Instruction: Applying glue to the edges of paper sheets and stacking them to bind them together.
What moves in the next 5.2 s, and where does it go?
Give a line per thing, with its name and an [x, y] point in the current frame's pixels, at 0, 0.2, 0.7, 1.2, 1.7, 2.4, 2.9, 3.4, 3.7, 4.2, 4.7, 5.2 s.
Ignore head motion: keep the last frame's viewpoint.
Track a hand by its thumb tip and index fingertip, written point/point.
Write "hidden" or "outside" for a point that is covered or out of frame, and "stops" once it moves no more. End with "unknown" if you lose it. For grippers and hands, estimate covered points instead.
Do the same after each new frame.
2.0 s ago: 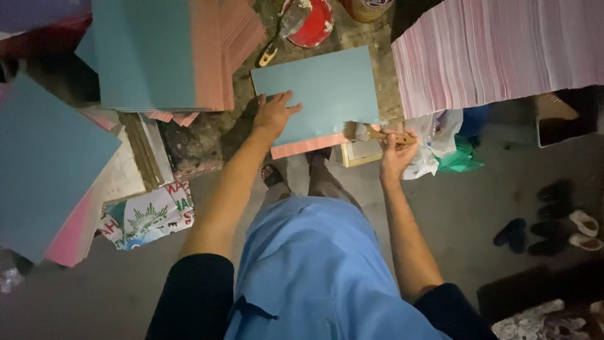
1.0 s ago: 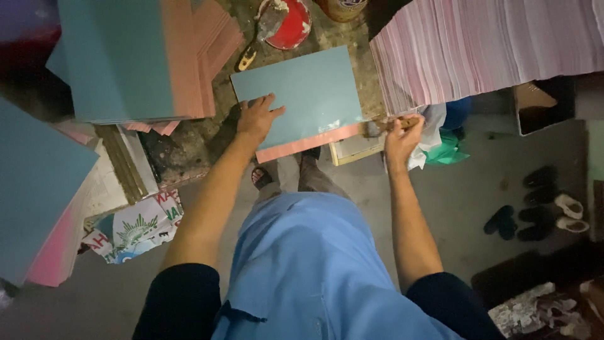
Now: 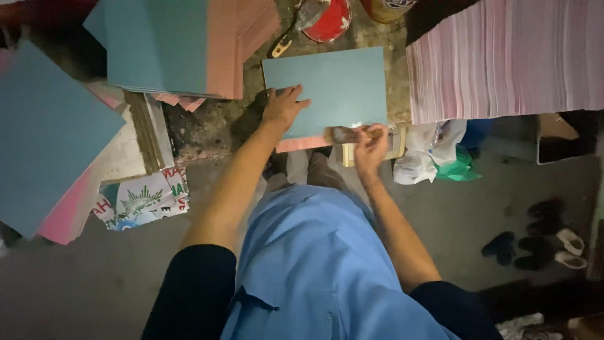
wooden-handled glue brush: [355, 135] [367, 136] [364, 139] [311, 138] [298, 142] [303, 137] [343, 139] [318, 143] [310, 144] [323, 136] [325, 130] [342, 128]
left hand: [286, 114]/[309, 103] [297, 116]/[306, 92] [287, 123]/[303, 100] [275, 130]/[292, 101] [287, 107]/[290, 99] [285, 106]/[282, 91] [282, 107]/[291, 101] [276, 108]/[289, 103] [275, 108]/[290, 103] [292, 103]/[288, 89] [281, 105]/[290, 99] [280, 85]/[271, 51]
right hand: [359, 127]/[367, 129] [377, 128]/[385, 132] [373, 136]/[375, 140] [316, 129]/[324, 132] [301, 144]/[311, 142] [306, 128]/[313, 127] [358, 130]/[362, 134] [322, 142]/[335, 143] [300, 146]/[310, 150] [327, 132]/[336, 131] [329, 125]/[337, 123] [346, 125]/[355, 125]

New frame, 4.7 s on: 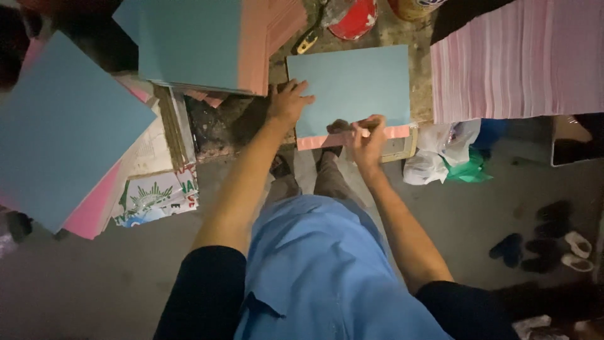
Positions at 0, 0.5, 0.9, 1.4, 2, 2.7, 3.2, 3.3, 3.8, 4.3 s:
wooden-handled glue brush: [354, 127] [371, 126] [373, 127] [379, 131] [380, 132] [365, 134] [364, 131] [386, 131] [450, 128] [325, 143]
left hand: [303, 102]/[311, 96] [313, 81]/[306, 46] [264, 35]/[247, 1] [259, 24]/outside [274, 76]/[255, 44] [302, 123]/[317, 105] [299, 125]/[317, 95] stops
right hand: [358, 122]/[367, 120] [376, 123]/[385, 123] [377, 123]/[388, 125] [380, 131]/[390, 132] [382, 133]/[390, 135] [373, 128]/[390, 124] [367, 126]/[383, 123] [393, 122]/[408, 122] [457, 124]/[470, 125] [321, 140]/[331, 140]

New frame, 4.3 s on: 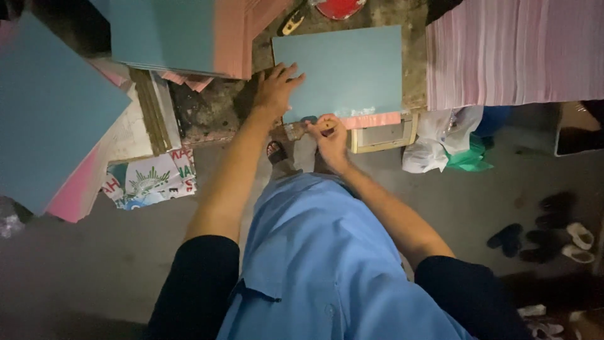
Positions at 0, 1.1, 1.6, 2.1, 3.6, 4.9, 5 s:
wooden-handled glue brush: [310, 127] [426, 119] [402, 101] outside [382, 0] stops
left hand: [289, 108]/[304, 78] [288, 108]/[303, 78] [300, 103]/[304, 82] [328, 139]/[338, 99] [341, 133]/[345, 107] [340, 123]/[341, 102] [340, 123]/[341, 102]
right hand: [304, 124]/[315, 125] [438, 115]/[454, 117] [430, 98]/[440, 104] outside [351, 133]/[349, 112] [347, 121]/[352, 118] [348, 122]/[352, 119]

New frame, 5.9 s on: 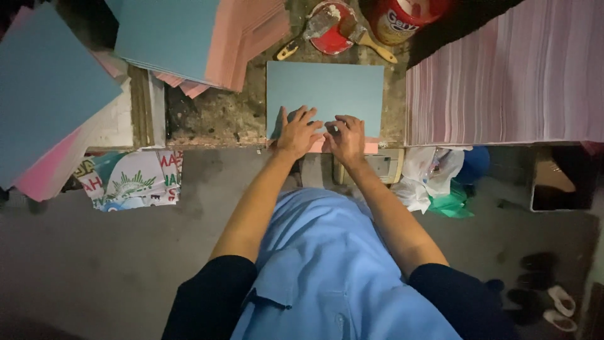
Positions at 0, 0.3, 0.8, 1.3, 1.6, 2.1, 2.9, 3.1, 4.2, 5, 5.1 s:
left hand: [322, 135]/[321, 125] [321, 132]/[320, 125] [318, 127]/[319, 122] [270, 144]/[270, 123] [270, 139]/[271, 121] [271, 137]/[268, 126] [272, 131]/[273, 118] [279, 134]/[276, 115] [283, 123]/[282, 106] [300, 130]/[297, 103] [298, 125]/[298, 101]
right hand: [325, 134]/[328, 127] [326, 130]/[335, 117] [323, 132]/[332, 117] [282, 140]/[282, 128] [273, 134]/[276, 133] [270, 131]/[275, 131] [275, 134]/[281, 107] [279, 136]/[285, 106] [286, 123]/[295, 95] [295, 120]/[304, 91] [296, 133]/[304, 92]

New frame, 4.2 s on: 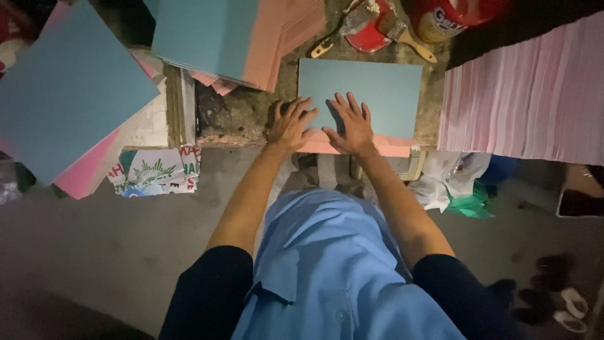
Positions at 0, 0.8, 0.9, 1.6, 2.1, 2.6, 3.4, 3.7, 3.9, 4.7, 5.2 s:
left hand: [317, 129]/[316, 110] [334, 136]/[332, 108] [333, 131]/[333, 107] [332, 132]/[334, 109] [331, 127]/[333, 109] [329, 126]/[333, 108] [350, 131]/[354, 110] [380, 135]/[386, 111] [380, 141]/[387, 112] [388, 142]/[388, 110] [388, 131]/[393, 109]
right hand: [321, 130]/[331, 100] [331, 127]/[340, 97] [331, 141]/[341, 98] [343, 138]/[357, 99] [336, 132]/[356, 95] [340, 133]/[364, 93] [380, 138]/[387, 134] [384, 136]/[386, 136] [386, 137]/[391, 124] [401, 122]/[412, 103] [415, 140]/[427, 131]

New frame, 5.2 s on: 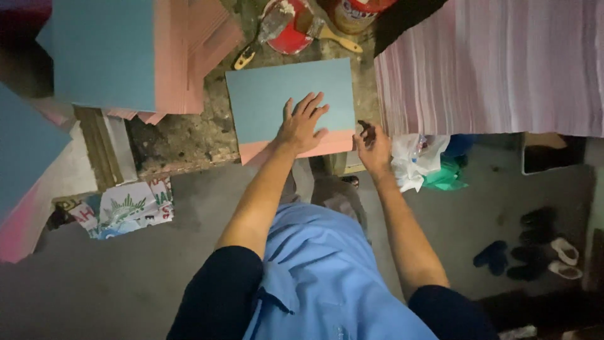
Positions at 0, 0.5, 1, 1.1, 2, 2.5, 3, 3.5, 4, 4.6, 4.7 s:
left hand: [326, 130]/[326, 107] [348, 134]/[351, 106] [354, 131]/[351, 108] [354, 130]/[352, 109] [304, 161]/[294, 135] [289, 167]/[273, 140] [274, 175]/[254, 146] [272, 155]/[266, 140] [265, 150]/[263, 144] [256, 151]/[258, 146] [255, 149]/[256, 149]
right hand: [355, 134]/[365, 122] [357, 146]/[365, 140] [360, 151]/[367, 147] [361, 152]/[368, 147] [319, 157]/[328, 133] [320, 156]/[334, 131] [314, 155]/[333, 131] [281, 154]/[290, 126] [276, 152]/[280, 124] [282, 148]/[273, 132] [284, 146]/[273, 132]

